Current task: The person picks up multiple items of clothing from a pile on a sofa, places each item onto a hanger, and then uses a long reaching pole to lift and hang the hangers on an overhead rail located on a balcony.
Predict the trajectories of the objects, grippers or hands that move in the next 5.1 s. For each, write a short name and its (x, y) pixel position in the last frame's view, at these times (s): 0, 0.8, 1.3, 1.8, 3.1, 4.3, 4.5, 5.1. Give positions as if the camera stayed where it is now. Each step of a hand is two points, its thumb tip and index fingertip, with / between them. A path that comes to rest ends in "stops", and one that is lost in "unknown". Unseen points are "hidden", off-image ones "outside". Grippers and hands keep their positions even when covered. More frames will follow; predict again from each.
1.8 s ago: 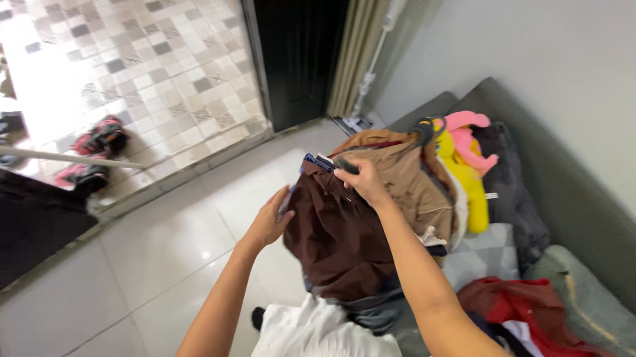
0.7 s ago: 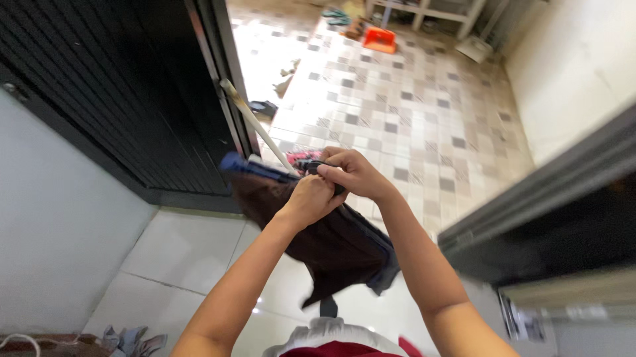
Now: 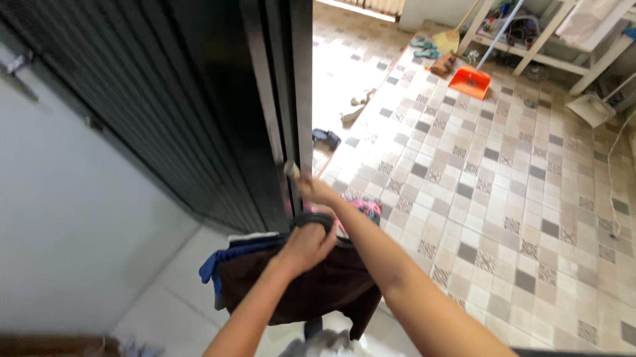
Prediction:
white reaching pole: (306, 190) (541, 183) outside (635, 134) outside outside outside outside
brown shirt on hanger: (303, 283) (430, 210) (555, 120) (585, 83) outside outside outside outside
navy blue T-shirt on hanger: (219, 263) (358, 175) (625, 159) (533, 28) outside outside outside outside
left hand: (336, 226)/(333, 223) (449, 156)/(455, 134) (580, 41)/(583, 14) outside outside outside outside outside
right hand: (295, 194)/(298, 180) (524, 179)/(525, 185) outside outside/(635, 98) outside outside outside outside

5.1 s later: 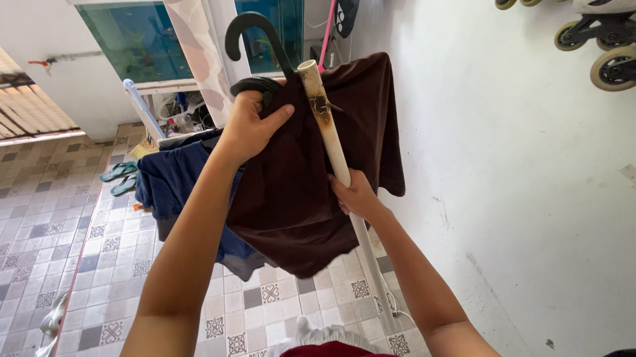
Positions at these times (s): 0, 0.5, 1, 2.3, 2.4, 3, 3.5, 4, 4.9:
white reaching pole: (348, 196) (336, 148) (340, 191) (330, 220) (332, 220) (322, 216) (327, 216) (328, 220) (316, 154)
brown shirt on hanger: (303, 174) (295, 166) (289, 170) (291, 208) (292, 209) (286, 210) (284, 210) (283, 215) (281, 104)
dark grey shirt on hanger: (238, 264) (259, 265) (231, 287) (176, 238) (174, 240) (173, 231) (167, 238) (167, 240) hidden
navy blue T-shirt on hanger: (184, 193) (191, 222) (173, 225) (183, 202) (183, 202) (181, 198) (178, 199) (174, 207) (203, 271)
left hand: (292, 107)/(291, 87) (239, 102)/(249, 90) (258, 97)/(259, 79) (271, 125)/(265, 117) (269, 126)/(265, 117) (272, 128)/(267, 120) (270, 130)/(267, 123) (269, 135)/(265, 127) (242, 160)/(220, 152)
right hand: (329, 178)/(334, 189) (326, 153)/(331, 157) (318, 171)/(330, 183) (294, 147)/(307, 120) (294, 146)/(306, 118) (314, 139)/(312, 148) (316, 136)/(311, 157) (309, 141)/(306, 160) (330, 7)/(326, 37)

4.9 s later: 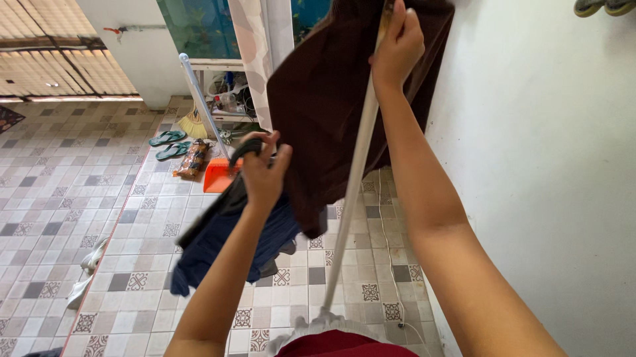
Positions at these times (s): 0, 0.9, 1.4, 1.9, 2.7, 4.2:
white reaching pole: (360, 154) (306, 123) outside outside outside outside
brown shirt on hanger: (333, 99) (335, 18) outside outside outside hidden
dark grey shirt on hanger: hidden (296, 283) (356, 187) (416, 91) outside (390, 87)
navy blue T-shirt on hanger: (234, 248) (287, 215) (312, 155) (309, 96) outside (313, 90)
left hand: (286, 148)/(268, 138) (314, 60)/(296, 47) outside outside outside outside
right hand: (401, 5)/(391, 36) (317, 218)/(306, 197) (354, 154)/(354, 160) outside outside outside

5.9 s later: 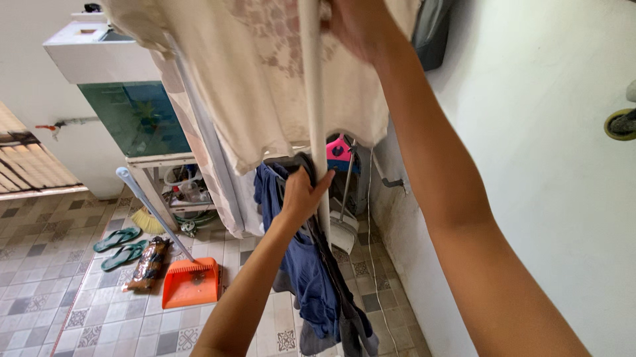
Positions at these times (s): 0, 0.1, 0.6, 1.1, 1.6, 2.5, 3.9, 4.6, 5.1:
white reaching pole: (314, 104) (304, 103) outside outside outside outside (312, 180) (319, 162) (310, 104)
cream printed T-shirt on hanger: hidden (249, 72) outside outside hidden hidden hidden hidden hidden
black T-shirt on hanger: hidden hidden hidden (383, 124) (389, 92) (373, 98) (318, 156) (289, 128) (271, 61)
dark grey shirt on hanger: (343, 317) (346, 313) (399, 237) (418, 173) (406, 123) (365, 128) (333, 256) (326, 292) (340, 311)
navy blue T-shirt on hanger: (303, 263) (303, 263) (319, 199) (308, 174) (297, 135) (276, 141) (254, 237) (264, 259) (295, 274)
left hand: (333, 174)/(315, 179) (328, 154)/(309, 160) (360, 30)/(347, 40) (320, 36)/(298, 51) (325, 24)/(304, 27) (282, 35)/(268, 42) (235, 109)/(230, 115) (264, 140)/(263, 132) (328, 200)/(318, 194)

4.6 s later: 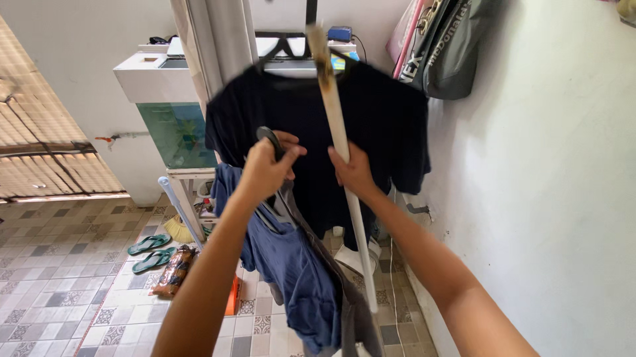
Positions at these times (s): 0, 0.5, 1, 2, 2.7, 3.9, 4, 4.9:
white reaching pole: (346, 174) (340, 116) (333, 57) outside outside (403, 70) (399, 125) (336, 156)
black T-shirt on hanger: (318, 139) (305, 75) outside outside hidden hidden hidden hidden
dark grey shirt on hanger: (350, 307) (361, 329) (360, 283) (435, 156) (395, 88) (362, 157) (355, 164) (413, 175)
navy blue T-shirt on hanger: (288, 268) (316, 286) (313, 244) (327, 163) (295, 122) (275, 210) (266, 219) (335, 258)
left hand: (294, 150)/(293, 142) (354, 212)/(343, 206) (346, 113)/(331, 124) (320, 24)/(316, 10) outside (273, 82)/(269, 70) (271, 88)/(268, 72) (320, 113)/(325, 105)
right hand: (328, 149)/(327, 146) outside/(325, 1) (351, 146)/(345, 146) outside outside (378, 6)/outside (374, 55)/(378, 51) (332, 169)/(332, 182)

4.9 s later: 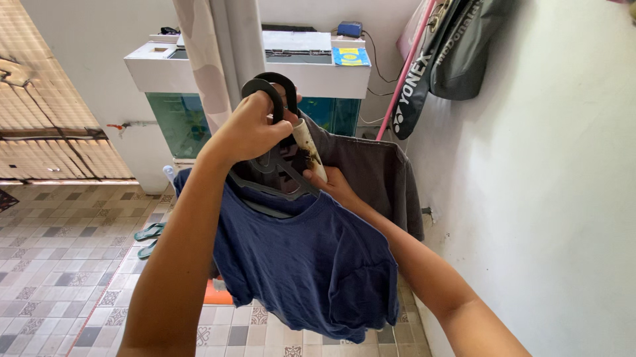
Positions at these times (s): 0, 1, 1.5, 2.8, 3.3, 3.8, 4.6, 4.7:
white reaching pole: (313, 159) (377, 133) (365, 71) outside outside outside (281, 213) (280, 246)
dark grey shirt on hanger: (373, 183) (383, 117) (345, 35) outside outside outside hidden hidden
navy blue T-shirt on hanger: (293, 258) (333, 324) (343, 261) (231, 137) (229, 131) (224, 160) (190, 231) (186, 243)
left hand: (285, 121)/(291, 113) (382, 224)/(361, 195) (402, 59)/outside outside outside (231, 30)/(232, 21) (194, 121)/(196, 130) (182, 122)/(185, 131)
right hand: (308, 172)/(309, 183) outside (378, 249)/(368, 229) outside outside outside (262, 205)/(271, 214) (260, 235)/(266, 245)

